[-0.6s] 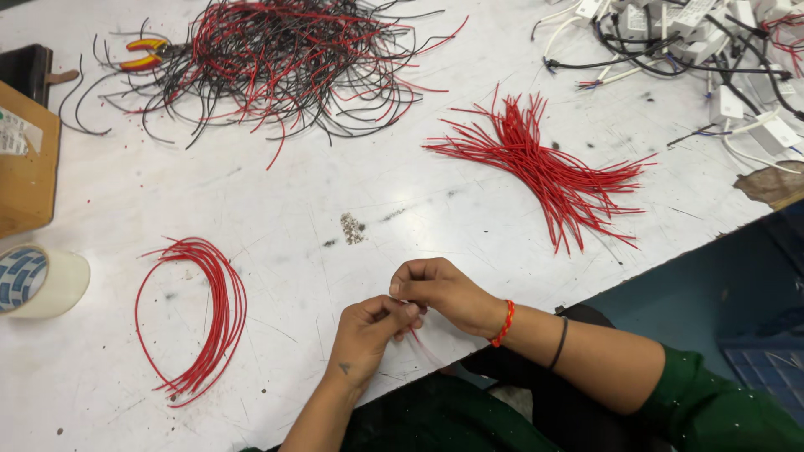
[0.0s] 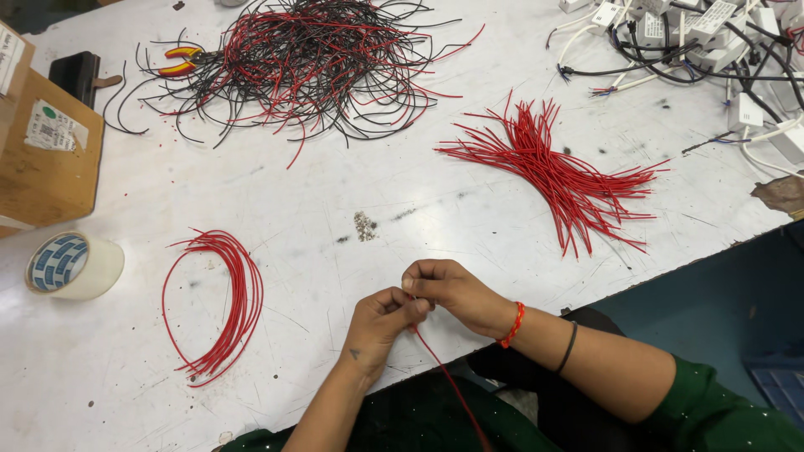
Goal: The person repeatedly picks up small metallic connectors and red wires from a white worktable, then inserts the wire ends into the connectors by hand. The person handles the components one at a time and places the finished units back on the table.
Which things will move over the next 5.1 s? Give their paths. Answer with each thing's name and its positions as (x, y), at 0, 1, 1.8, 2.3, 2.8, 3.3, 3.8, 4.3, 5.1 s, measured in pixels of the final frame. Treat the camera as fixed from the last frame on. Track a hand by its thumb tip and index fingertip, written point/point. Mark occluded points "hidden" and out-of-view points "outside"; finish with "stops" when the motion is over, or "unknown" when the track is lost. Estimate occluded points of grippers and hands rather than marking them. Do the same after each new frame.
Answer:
single red wire: (442, 368) (433, 357) (432, 350) (420, 368) (419, 367) (427, 363) (371, 324) (395, 244) (522, 193)
left hand: (421, 302)/(422, 311) (422, 301)/(423, 312) (426, 301)/(424, 313) (426, 301)/(420, 310) (418, 298)/(408, 305) (382, 285)/(386, 288) (295, 261)/(305, 272) (301, 247)/(308, 250) (312, 242)/(327, 248)
right hand: (409, 283)/(407, 292) (411, 282)/(408, 294) (410, 282)/(409, 295) (410, 279)/(409, 294) (424, 256)/(415, 270) (418, 267)/(403, 272) (378, 334)/(368, 334) (434, 266)/(430, 260) (402, 374)/(399, 353)

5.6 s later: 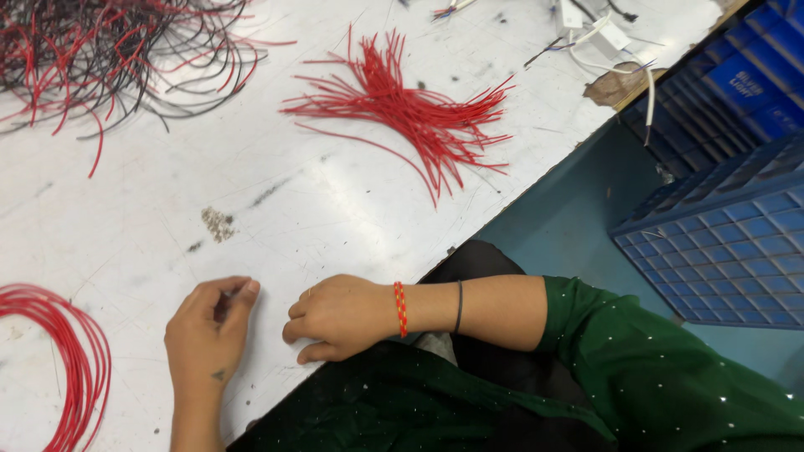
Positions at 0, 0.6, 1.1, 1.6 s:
left hand: (252, 287)/(242, 289) (252, 291)/(242, 289) (269, 306)/(256, 301) (277, 306)/(266, 303)
right hand: (307, 365)/(300, 343) (325, 350)/(323, 341) (321, 375)/(310, 358) (319, 383)/(311, 362)

